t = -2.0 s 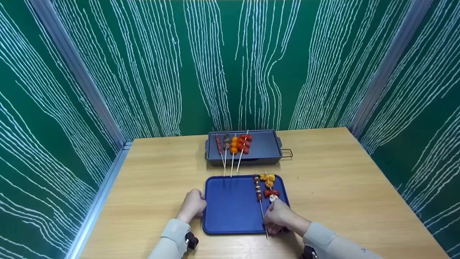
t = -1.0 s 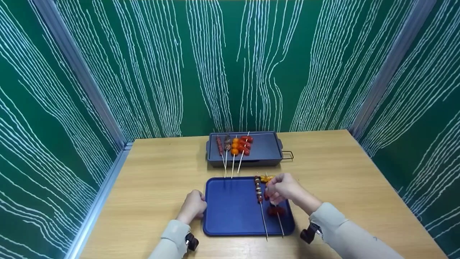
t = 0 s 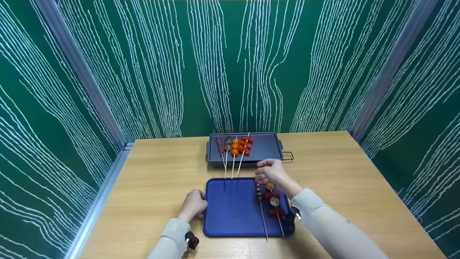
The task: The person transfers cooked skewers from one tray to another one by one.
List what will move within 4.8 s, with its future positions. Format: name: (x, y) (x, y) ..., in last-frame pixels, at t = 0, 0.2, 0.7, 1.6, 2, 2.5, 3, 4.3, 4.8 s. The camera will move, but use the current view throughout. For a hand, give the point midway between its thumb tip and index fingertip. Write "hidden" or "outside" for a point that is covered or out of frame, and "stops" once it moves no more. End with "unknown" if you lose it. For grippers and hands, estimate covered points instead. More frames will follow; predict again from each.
skewer with three red sausages: (244, 151) (244, 151) (244, 151) (244, 151) (244, 151) (245, 151) (248, 148) (255, 141) (257, 144)
right hand: (265, 168) (262, 166) (257, 165) (248, 165) (249, 163) (250, 162) (252, 160) (262, 158) (264, 162)

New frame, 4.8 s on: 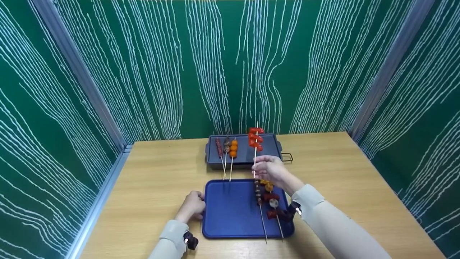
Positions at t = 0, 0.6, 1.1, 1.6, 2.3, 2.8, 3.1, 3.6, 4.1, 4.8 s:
skewer with three red sausages: (256, 145) (255, 153) (254, 162) (253, 174) (252, 191) (251, 199) (250, 201) stops
right hand: (262, 163) (265, 173) (265, 182) (266, 195) (264, 212) (262, 219) (261, 221) stops

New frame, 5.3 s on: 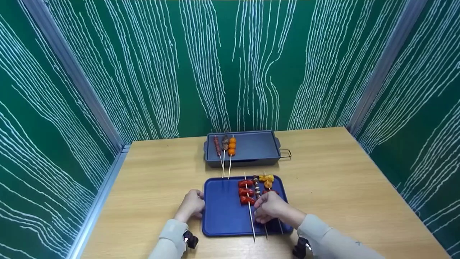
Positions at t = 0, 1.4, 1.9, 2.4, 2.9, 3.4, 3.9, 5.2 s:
right hand: (263, 211) (264, 179) (262, 168) (258, 162) (251, 158) (247, 159) (242, 163) (239, 167)

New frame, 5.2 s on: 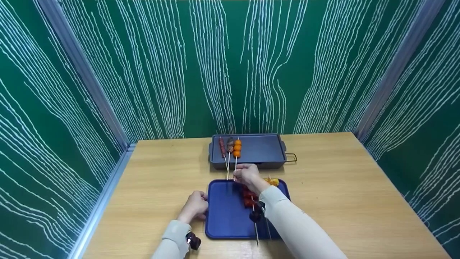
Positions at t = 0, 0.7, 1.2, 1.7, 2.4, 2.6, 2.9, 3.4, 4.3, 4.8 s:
skewer with three orange balls: (237, 155) (240, 153) (243, 150) (243, 148) (243, 152) (243, 154) (243, 159) (243, 168) (242, 189) (240, 195)
right hand: (244, 169) (247, 167) (250, 165) (252, 165) (252, 172) (253, 175) (253, 180) (253, 190) (253, 212) (251, 218)

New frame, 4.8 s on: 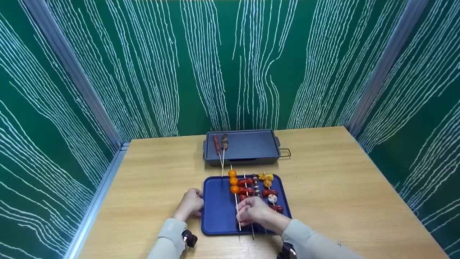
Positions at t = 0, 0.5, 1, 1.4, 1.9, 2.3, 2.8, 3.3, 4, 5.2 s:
right hand: (246, 213) (244, 217) (243, 218) (243, 220) (243, 221) (243, 220) (248, 212) (250, 201) (248, 185) (241, 167)

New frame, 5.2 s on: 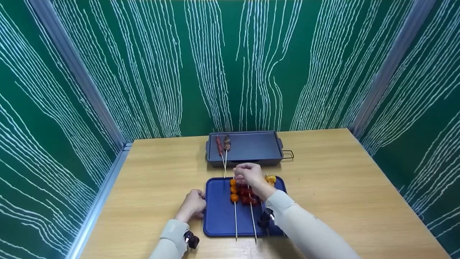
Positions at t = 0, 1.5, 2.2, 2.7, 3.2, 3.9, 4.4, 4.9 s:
skewer with brown meat chunks: (227, 150) (228, 149) (228, 150) (230, 151) (229, 152) (235, 146) (232, 151) (231, 159)
right hand: (244, 168) (237, 166) (238, 169) (240, 167) (241, 169) (242, 166) (242, 174) (240, 184)

